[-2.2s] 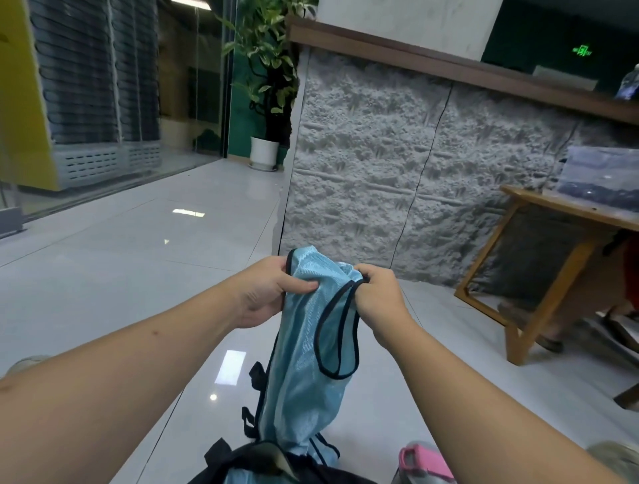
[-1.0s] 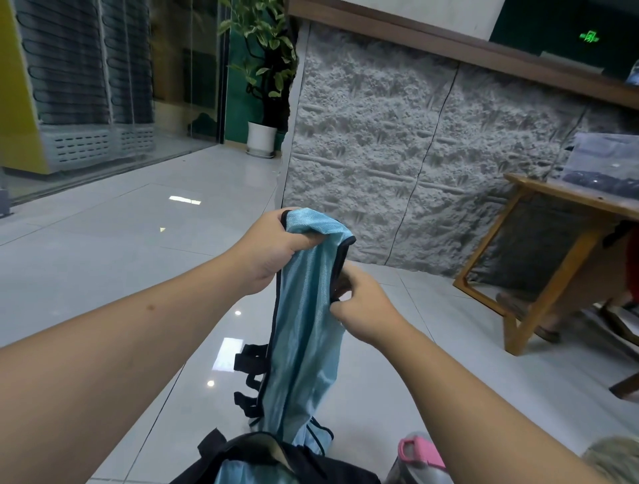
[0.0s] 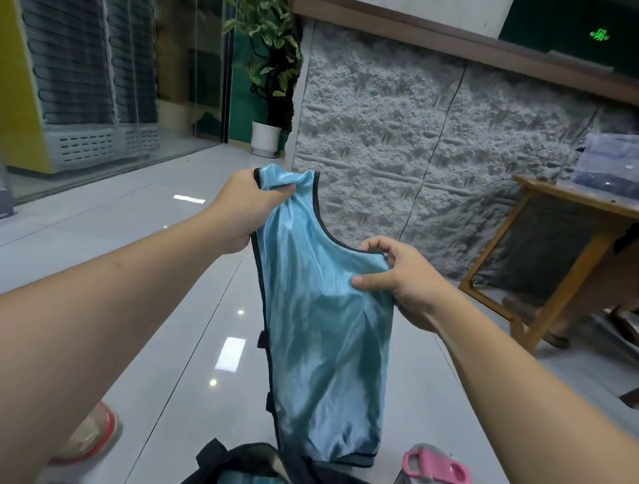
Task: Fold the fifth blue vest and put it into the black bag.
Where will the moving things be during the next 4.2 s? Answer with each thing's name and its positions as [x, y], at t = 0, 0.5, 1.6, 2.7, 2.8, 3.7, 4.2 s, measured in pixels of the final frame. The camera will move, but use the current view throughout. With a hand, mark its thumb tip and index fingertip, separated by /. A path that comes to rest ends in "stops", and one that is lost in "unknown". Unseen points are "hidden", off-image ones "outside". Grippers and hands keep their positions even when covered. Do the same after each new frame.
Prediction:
light blue vest with black trim: [324, 319] [324, 349] [313, 360] outside outside outside outside
left hand: [292, 182]/[292, 185] [283, 227]/[329, 286] [299, 273]/[290, 283] outside outside outside outside
right hand: [350, 289]/[358, 259] [365, 256]/[365, 247] [353, 305]/[348, 288] outside outside outside outside

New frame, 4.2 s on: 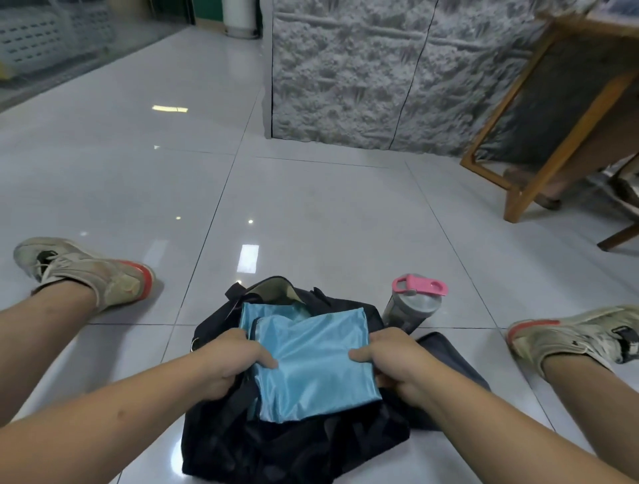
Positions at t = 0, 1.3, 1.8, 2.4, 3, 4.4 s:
light blue vest with black trim: [315, 364] [313, 331] [294, 369] [307, 350] [313, 352] [300, 324]
black duffel bag: [293, 394] [293, 394] [293, 394] [283, 379] [279, 379] [293, 360]
left hand: [273, 369]/[271, 351] [284, 380]/[289, 344] [283, 360]/[288, 327] [235, 328]/[226, 342] [240, 383]/[243, 350] [302, 319]/[324, 327]
right hand: [347, 361]/[347, 357] [298, 349]/[297, 314] [302, 380]/[323, 341] [236, 368]/[236, 326] [242, 385]/[238, 335] [292, 354]/[291, 348]

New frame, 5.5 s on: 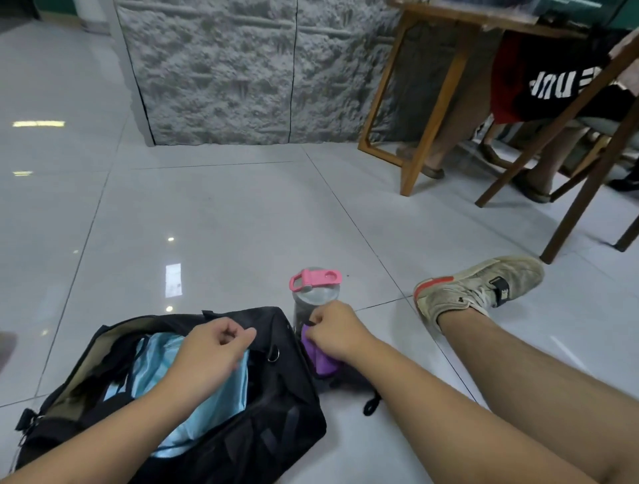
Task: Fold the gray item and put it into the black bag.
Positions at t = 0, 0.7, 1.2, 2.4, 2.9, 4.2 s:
gray and purple towel: [337, 367] [164, 265] [118, 290] [185, 291] [201, 298] [196, 356]
left hand: [255, 333]/[249, 345] [144, 194]/[170, 203] [124, 222]/[153, 217] [98, 241]/[101, 246] [97, 292]/[117, 258] [89, 416]/[95, 406]
right hand: [318, 334]/[320, 339] [180, 170]/[185, 169] [145, 240]/[152, 232] [250, 229]/[253, 213] [272, 265]/[262, 236] [301, 358]/[276, 352]

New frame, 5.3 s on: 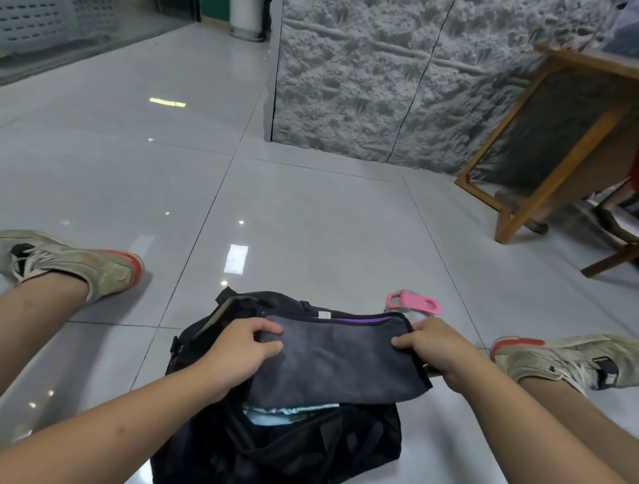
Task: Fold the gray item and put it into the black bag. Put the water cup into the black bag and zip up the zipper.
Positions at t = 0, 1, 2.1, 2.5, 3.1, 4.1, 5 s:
gray and purple towel: [334, 359] [295, 358] [299, 342] [293, 336] [292, 359] [298, 351] [291, 350]
black duffel bag: [278, 404] [278, 404] [278, 404] [278, 404] [278, 404] [278, 404] [278, 379]
left hand: [280, 344]/[285, 330] [273, 352]/[275, 318] [276, 346]/[282, 353] [271, 345]/[277, 341] [276, 356]/[273, 354] [278, 357]/[288, 324] [302, 368]/[293, 330]
right hand: [402, 348]/[394, 348] [331, 330]/[334, 325] [313, 344]/[303, 345] [322, 354]/[311, 344] [305, 343]/[304, 350] [314, 358]/[303, 328] [362, 327]/[351, 319]

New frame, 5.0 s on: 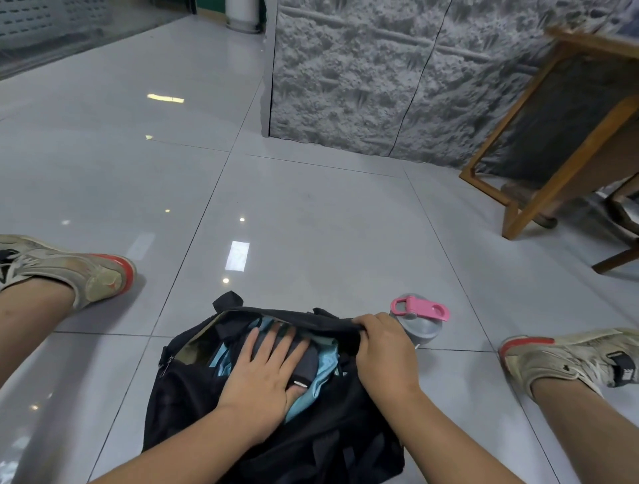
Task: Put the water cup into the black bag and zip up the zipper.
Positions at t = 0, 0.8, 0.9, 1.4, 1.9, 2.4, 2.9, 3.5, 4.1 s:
shaker cup with pink lid: [416, 322] [398, 333] [399, 333] [447, 324] [429, 357] [385, 374] [398, 376] [392, 373] [401, 364]
black duffel bag: [275, 399] [278, 394] [279, 394] [274, 396] [267, 393] [269, 397] [273, 404] [278, 408] [257, 415]
left hand: [301, 381]/[291, 339] [341, 374]/[332, 369] [366, 369]/[348, 367] [370, 368]/[364, 377] [344, 371]/[333, 370] [360, 363]/[350, 372] [376, 354]/[360, 366] [355, 354]/[367, 360] [229, 341]/[239, 349]
right hand: [365, 336]/[353, 327] [392, 333]/[397, 293] [396, 333]/[401, 298] [457, 321]/[471, 285] [434, 353]/[442, 319] [385, 396]/[389, 342] [391, 388]/[408, 357] [383, 342]/[368, 312] [238, 340]/[215, 341]

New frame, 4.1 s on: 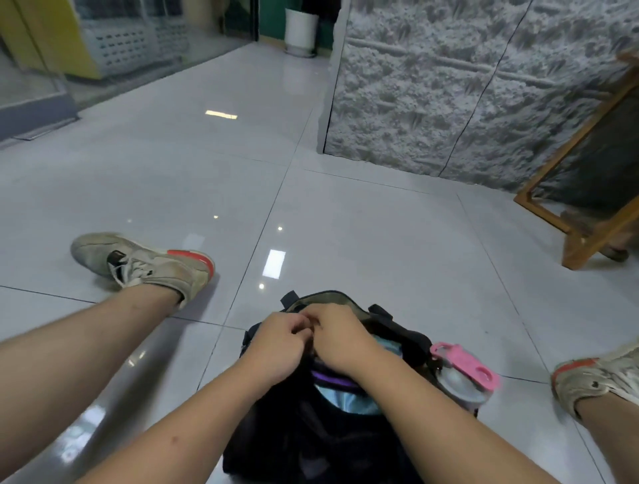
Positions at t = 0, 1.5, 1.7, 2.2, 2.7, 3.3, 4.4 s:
black duffel bag: [329, 404] [321, 392] [320, 390] [321, 391] [321, 392] [329, 395] [351, 388]
left hand: [304, 335]/[315, 342] [245, 332]/[244, 344] [245, 329]/[247, 340] [257, 328]/[256, 338] [256, 329]/[256, 337] [237, 319]/[241, 327] [316, 320]/[313, 309]
right hand: [315, 334]/[295, 332] [251, 322]/[261, 332] [264, 323]/[271, 331] [267, 327]/[269, 331] [280, 326]/[272, 321] [337, 330]/[323, 332] [420, 343]/[409, 341]

